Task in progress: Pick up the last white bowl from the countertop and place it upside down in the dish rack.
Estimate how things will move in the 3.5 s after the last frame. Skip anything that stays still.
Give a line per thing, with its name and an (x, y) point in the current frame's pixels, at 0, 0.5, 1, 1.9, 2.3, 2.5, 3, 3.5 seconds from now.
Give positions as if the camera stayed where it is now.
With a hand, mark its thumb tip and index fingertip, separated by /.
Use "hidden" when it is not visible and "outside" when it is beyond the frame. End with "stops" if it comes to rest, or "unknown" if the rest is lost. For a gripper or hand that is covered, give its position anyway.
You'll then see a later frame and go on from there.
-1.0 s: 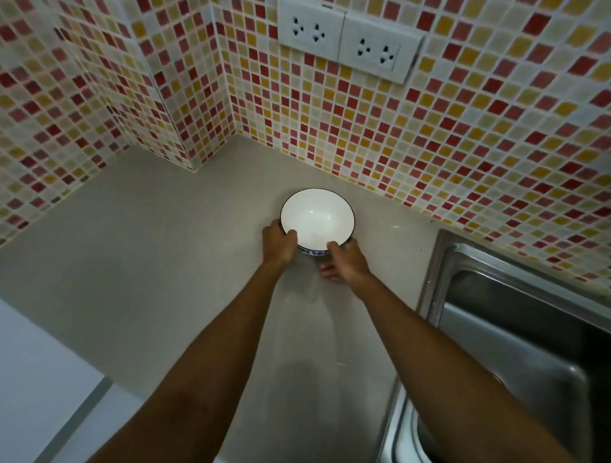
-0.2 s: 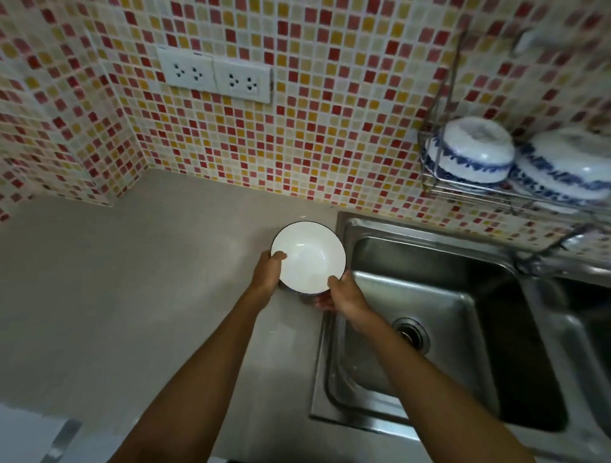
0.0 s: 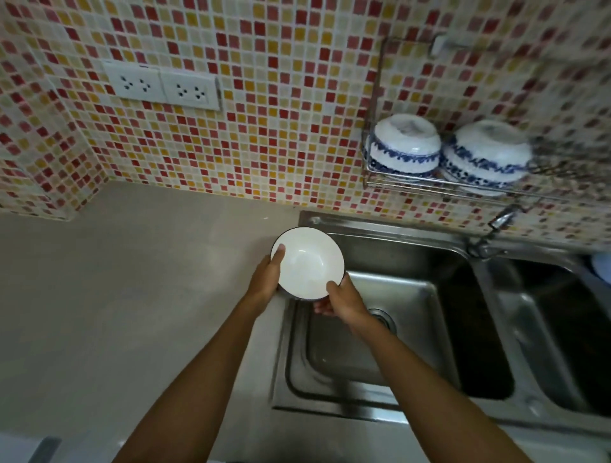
white bowl with blue pattern: (307, 263) (393, 267) (455, 176) (434, 120) (426, 131) (425, 130) (428, 133) (431, 133)
left hand: (284, 243)/(286, 247) (371, 242)/(368, 242) (439, 146)/(410, 142) (435, 161)/(440, 96) (428, 175)/(436, 111) (426, 174)/(435, 111) (440, 155)/(423, 115) (440, 155)/(425, 116)
right hand: (331, 286)/(330, 273) (413, 289)/(407, 282) (536, 170)/(529, 160) (490, 162)/(527, 127) (485, 164)/(520, 131) (486, 164)/(520, 132) (485, 167)/(514, 143) (487, 165)/(518, 144)

